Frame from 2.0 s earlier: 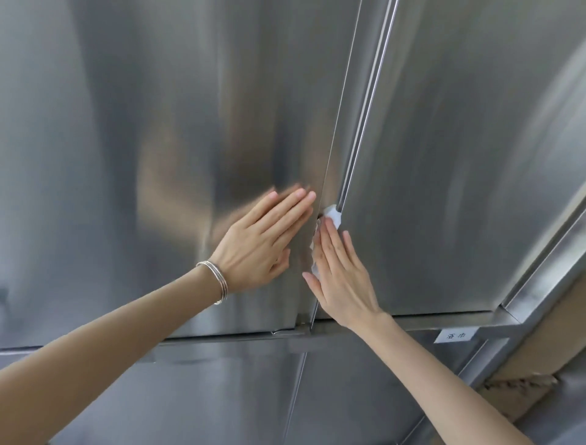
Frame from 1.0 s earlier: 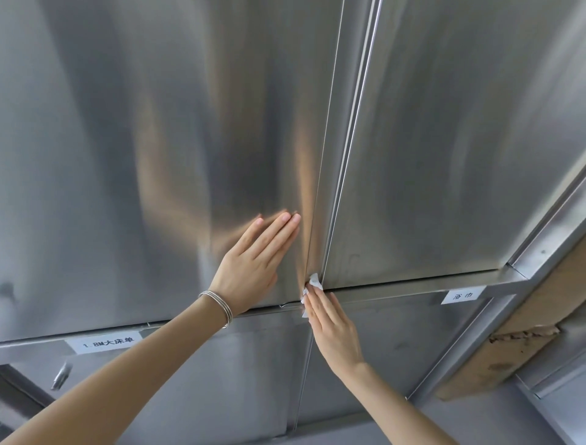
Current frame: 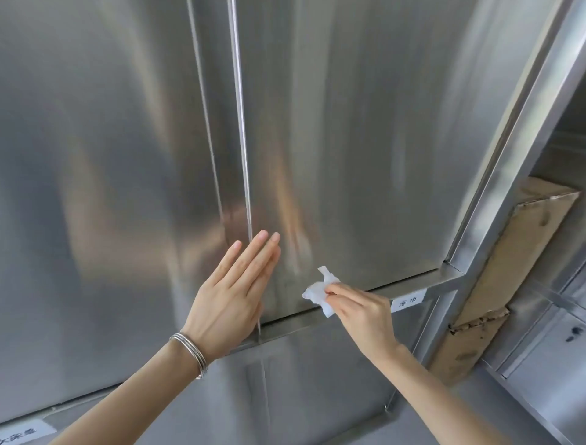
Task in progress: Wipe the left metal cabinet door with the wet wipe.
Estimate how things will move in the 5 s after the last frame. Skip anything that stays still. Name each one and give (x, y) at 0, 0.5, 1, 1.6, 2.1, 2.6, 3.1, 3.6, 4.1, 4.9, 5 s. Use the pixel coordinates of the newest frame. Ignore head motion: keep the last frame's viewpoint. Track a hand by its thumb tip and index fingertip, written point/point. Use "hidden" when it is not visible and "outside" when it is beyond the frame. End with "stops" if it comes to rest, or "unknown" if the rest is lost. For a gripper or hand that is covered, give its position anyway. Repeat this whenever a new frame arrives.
white wet wipe: (320, 292) (460, 146) (465, 132) (499, 81) outside outside outside outside outside outside outside
stainless steel sliding cabinet door: (380, 142) (380, 142) (366, 73) (353, 57) outside outside stops
left hand: (247, 280)/(270, 240) (424, 166)/(440, 133) (459, 122)/(460, 86) (402, 123)/(423, 85) outside outside outside outside outside outside outside
right hand: (348, 300)/(335, 308) (470, 145)/(464, 149) (462, 145)/(480, 122) (501, 95)/(501, 82) outside outside outside outside outside outside outside

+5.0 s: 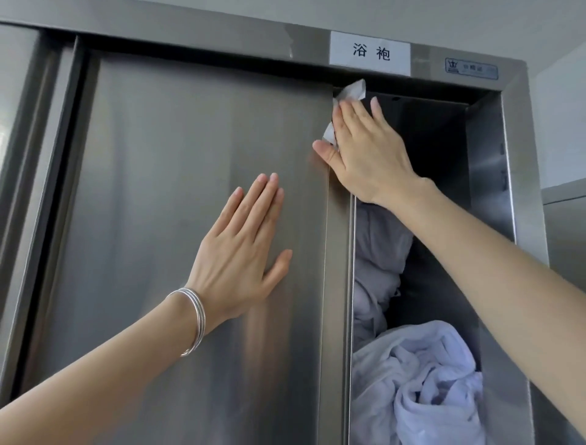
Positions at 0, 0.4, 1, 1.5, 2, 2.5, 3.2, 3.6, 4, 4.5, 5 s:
white wet wipe: (345, 106) (342, 214) (342, 282) (339, 381) outside outside outside outside outside outside outside
stainless steel sliding cabinet door: (206, 261) (206, 261) (206, 261) (206, 261) (206, 261) (206, 261) (206, 261) (183, 434) (244, 429) (302, 424) (289, 419)
left hand: (287, 245)/(274, 189) (275, 350)/(271, 285) (276, 347)/(271, 283) outside/(285, 387) outside/(284, 386) outside/(284, 388) outside/(307, 426) outside/(324, 434) outside/(380, 431) outside/(455, 432) outside/(460, 430)
right hand: (318, 139)/(345, 103) (310, 264)/(338, 216) (303, 334)/(335, 283) (304, 440)/(331, 381) outside outside outside outside outside outside outside

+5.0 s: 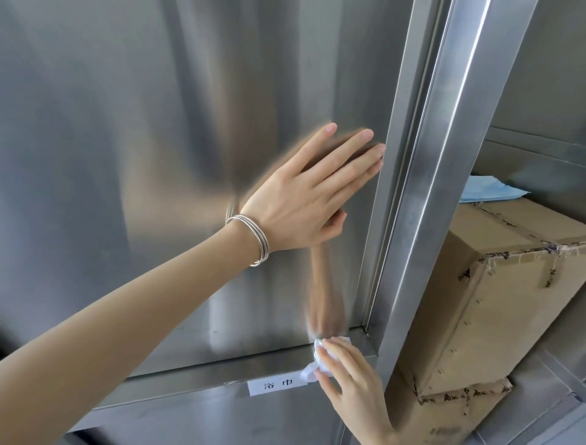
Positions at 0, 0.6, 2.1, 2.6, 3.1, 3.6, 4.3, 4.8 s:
white wet wipe: (325, 356) (318, 371) outside outside outside outside outside outside
stainless steel sliding cabinet door: (206, 165) (83, 353) (83, 353) (83, 353) (83, 353) hidden hidden hidden
left hand: (340, 197)/(375, 147) (276, 275)/(310, 239) unknown
right hand: (320, 364)/(317, 347) (322, 370)/(312, 366) outside outside outside outside outside outside

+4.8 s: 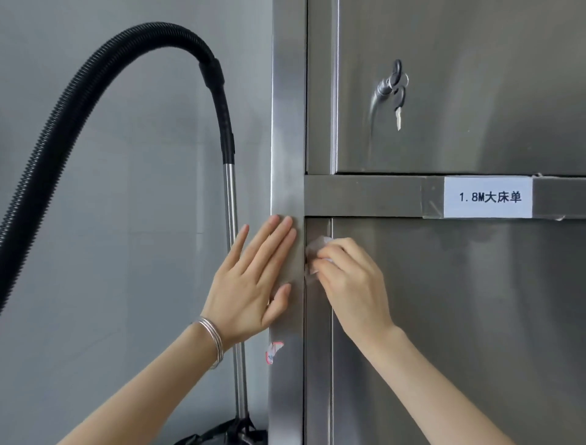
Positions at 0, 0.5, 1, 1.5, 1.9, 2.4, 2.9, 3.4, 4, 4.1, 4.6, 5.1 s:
white wet wipe: (317, 254) (316, 233) (320, 338) (316, 389) (317, 422) outside outside outside outside outside outside outside
left hand: (288, 274)/(288, 225) (288, 276)/(288, 226) (296, 298)/(310, 274) (304, 353)/(292, 328) (309, 354)/(294, 335) (308, 417)/(293, 396) outside outside outside outside outside outside
right hand: (325, 264)/(320, 271) (327, 248)/(323, 254) (327, 345)/(320, 350) (322, 388)/(317, 392) (320, 421)/(316, 429) outside outside outside outside outside outside outside

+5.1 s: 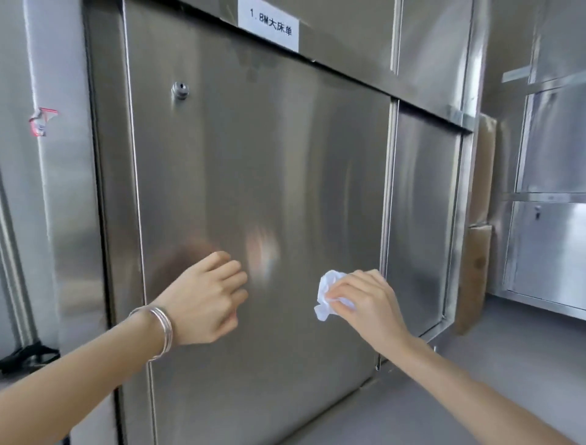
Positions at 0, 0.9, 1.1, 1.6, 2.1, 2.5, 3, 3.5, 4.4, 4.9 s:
white wet wipe: (331, 293) (399, 128) (395, 109) (394, 115) (392, 115) (389, 115) (391, 111) (391, 132) (385, 117) (388, 148)
left hand: (235, 307)/(226, 301) (384, 132)/(374, 109) (377, 130)/(369, 104) (374, 131)/(376, 101) (375, 131)/(373, 103) (374, 131)/(373, 103) (374, 131)/(374, 103) (375, 131)/(374, 102) (376, 130)/(376, 102) (376, 151)/(377, 120)
right hand: (338, 294)/(335, 299) (402, 130)/(403, 133) (395, 110)/(392, 115) (395, 118)/(391, 116) (388, 136)/(386, 119) (392, 125)/(389, 110) (392, 127)/(391, 111) (399, 141)/(387, 132) (392, 114)/(391, 104) (392, 147)/(389, 150)

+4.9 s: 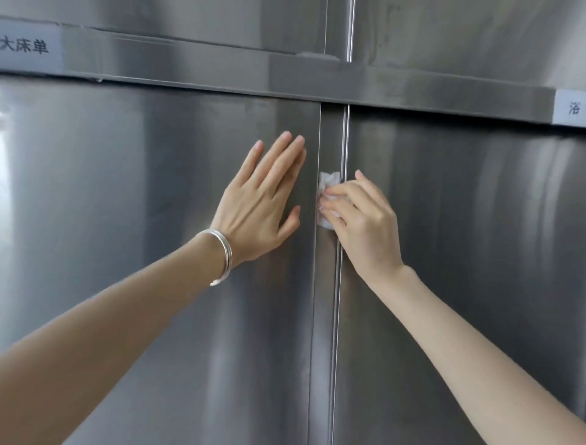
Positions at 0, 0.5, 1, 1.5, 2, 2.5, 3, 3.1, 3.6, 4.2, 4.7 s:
white wet wipe: (329, 197) (326, 291) (322, 350) (319, 412) (319, 434) outside outside outside outside outside (581, 422)
left hand: (295, 204)/(296, 148) (293, 298)/(294, 248) (292, 306)/(296, 258) (271, 420)/(281, 375) outside/(284, 424) outside/(279, 443) outside outside outside outside outside/(524, 417)
right hand: (334, 196)/(334, 200) (331, 289)/(332, 299) (327, 354)/(320, 354) (319, 419)/(314, 424) (317, 431)/(318, 444) outside outside outside outside outside (579, 424)/(581, 426)

